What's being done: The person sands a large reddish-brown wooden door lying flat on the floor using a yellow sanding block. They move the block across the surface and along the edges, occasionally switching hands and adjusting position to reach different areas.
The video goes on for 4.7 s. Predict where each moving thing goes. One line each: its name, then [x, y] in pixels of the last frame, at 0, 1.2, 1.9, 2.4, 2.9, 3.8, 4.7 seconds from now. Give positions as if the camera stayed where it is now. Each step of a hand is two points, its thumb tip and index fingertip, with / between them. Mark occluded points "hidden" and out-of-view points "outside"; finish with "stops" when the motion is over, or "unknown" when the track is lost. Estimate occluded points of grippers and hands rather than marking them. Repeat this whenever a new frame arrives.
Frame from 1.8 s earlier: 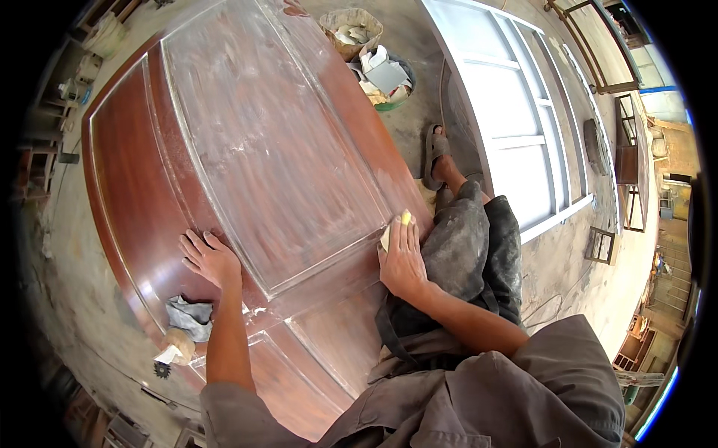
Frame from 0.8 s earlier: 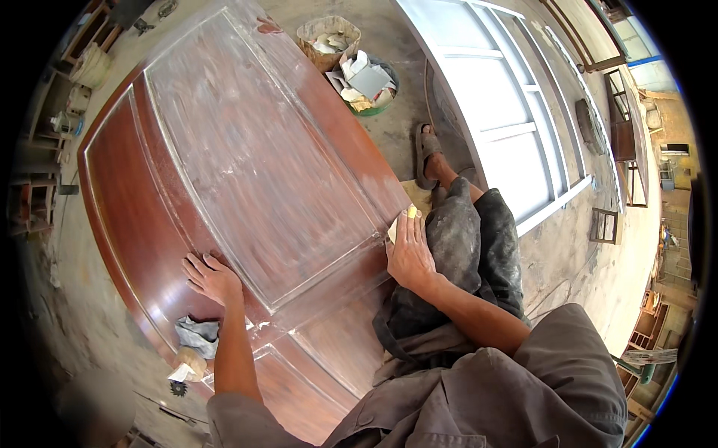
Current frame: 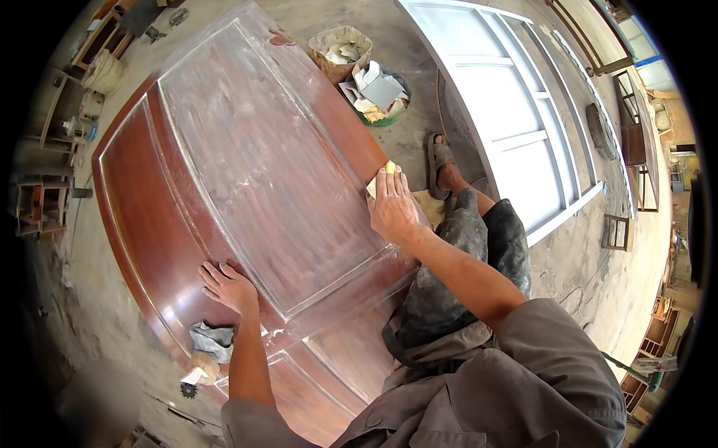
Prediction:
pale yellow sanding pad: [378, 184] [359, 160] [361, 155] [404, 229] [375, 186] [366, 177] [356, 167]
right hand: [376, 209]/[390, 178] [357, 179]/[364, 145] [361, 177]/[367, 144] [397, 236]/[404, 203] [373, 201]/[375, 166] [370, 197]/[362, 164] [363, 185]/[350, 155]

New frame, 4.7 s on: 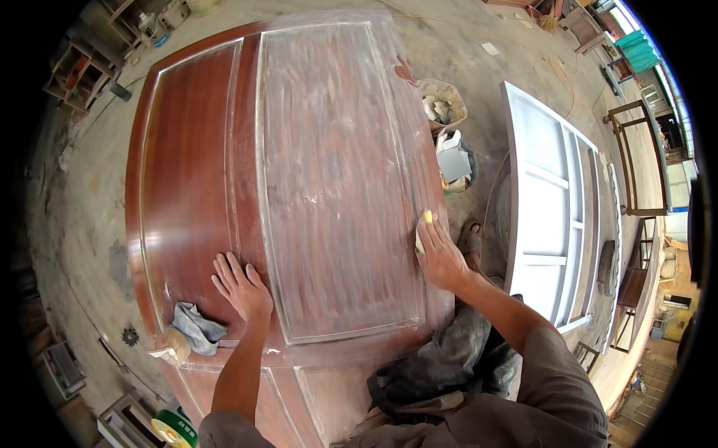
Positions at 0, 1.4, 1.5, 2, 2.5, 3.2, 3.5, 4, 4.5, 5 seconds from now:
pale yellow sanding pad: [423, 234] [425, 163] [429, 169] [430, 199] [433, 257] [427, 151] [404, 301] [369, 332] [381, 335] [412, 326]
right hand: [420, 252]/[423, 221] [417, 177]/[432, 153] [420, 183]/[434, 158] [421, 220]/[436, 192] [424, 270]/[442, 241] [419, 163]/[429, 138] [401, 314]/[406, 284] [368, 346]/[367, 316] [390, 347]/[387, 317] [402, 340]/[413, 310]

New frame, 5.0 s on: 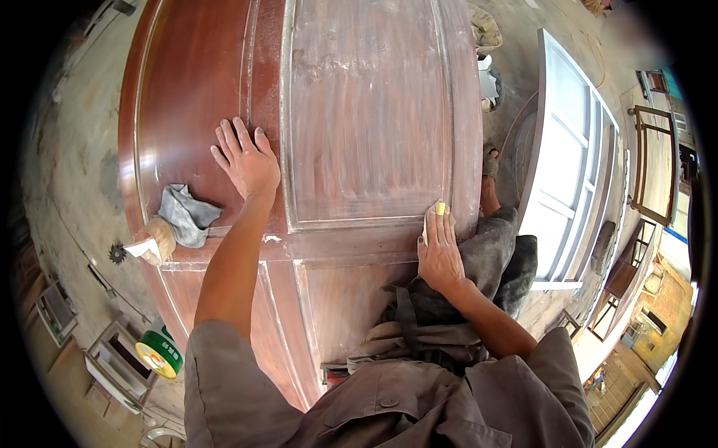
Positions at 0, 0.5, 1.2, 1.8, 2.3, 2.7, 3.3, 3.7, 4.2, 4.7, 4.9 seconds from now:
pale yellow sanding pad: [430, 228] [424, 151] [415, 232] [404, 102] [384, 151] [374, 134] [361, 204] [354, 186] [328, 70] [325, 100] [329, 228]
left hand: [258, 131]/[235, 118] [264, 132]/[241, 117] [263, 134]/[239, 120] [271, 129]/[247, 115] [268, 134]/[245, 120] [269, 132]/[246, 119] [268, 135]/[243, 122] [267, 134]/[244, 120] [270, 131]/[246, 117] stops
right hand: [417, 244]/[433, 210] [414, 176]/[430, 142] [411, 236]/[415, 200] [403, 137]/[407, 101] [380, 169]/[379, 133] [369, 152]/[365, 116] [363, 206]/[348, 177] [363, 202]/[343, 177] [338, 89]/[326, 59] [332, 139]/[316, 105] [345, 241]/[315, 218]

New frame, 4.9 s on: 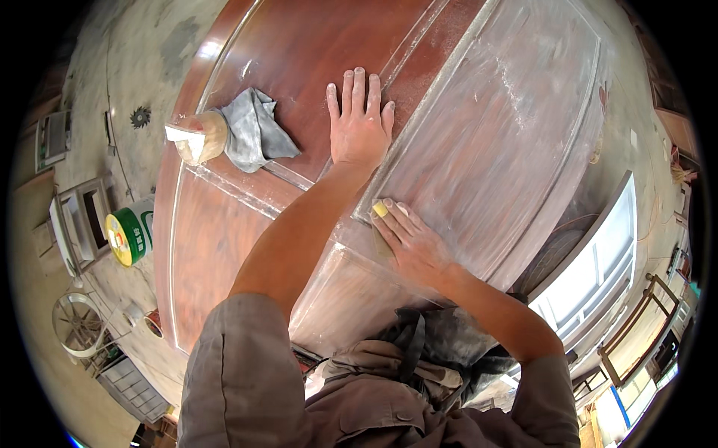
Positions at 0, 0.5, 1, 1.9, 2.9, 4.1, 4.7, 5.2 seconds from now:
pale yellow sanding pad: [383, 231] [443, 158] [472, 306] [433, 288] [401, 286] [386, 277] [335, 254] [386, 277]
left hand: [390, 105]/[375, 77] [390, 105]/[375, 77] [382, 97]/[367, 68] [369, 89]/[355, 60] [378, 91]/[363, 63] [385, 99]/[367, 69] [390, 100]/[373, 70] unknown
right hand: [388, 250]/[377, 214] [427, 197]/[436, 155] [461, 320]/[476, 291] [420, 300]/[445, 277] [395, 302]/[421, 279] [378, 296]/[398, 265] [340, 275]/[353, 242] [381, 290]/[395, 260]

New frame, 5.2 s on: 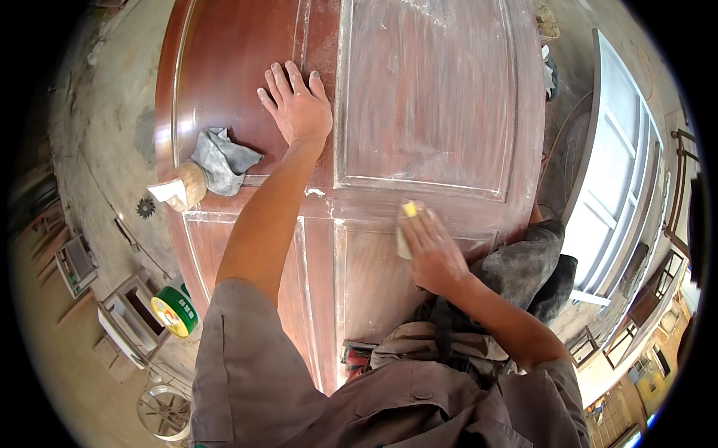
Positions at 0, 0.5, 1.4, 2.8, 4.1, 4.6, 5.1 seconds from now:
pale yellow sanding pad: [406, 235] [402, 228] [361, 226] [498, 226] [521, 113] [506, 173] [494, 206]
right hand: [409, 251]/[406, 214] [391, 242]/[391, 204] [383, 244]/[377, 210] [480, 222]/[511, 211] [506, 128]/[531, 116] [488, 178]/[519, 162] [481, 218]/[510, 197]

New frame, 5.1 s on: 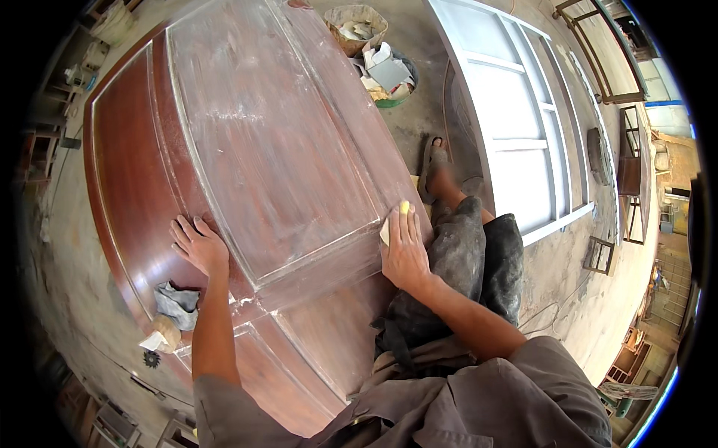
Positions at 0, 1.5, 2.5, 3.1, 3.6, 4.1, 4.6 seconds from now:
pale yellow sanding pad: [390, 228] [343, 190] [324, 220] [281, 188] [306, 267] [274, 255] [229, 191]
right hand: [386, 245]/[399, 212] [344, 205]/[337, 169] [330, 231]/[312, 203] [295, 211]/[278, 185] [309, 265]/[281, 243] [284, 257]/[258, 240] [245, 216]/[226, 198]

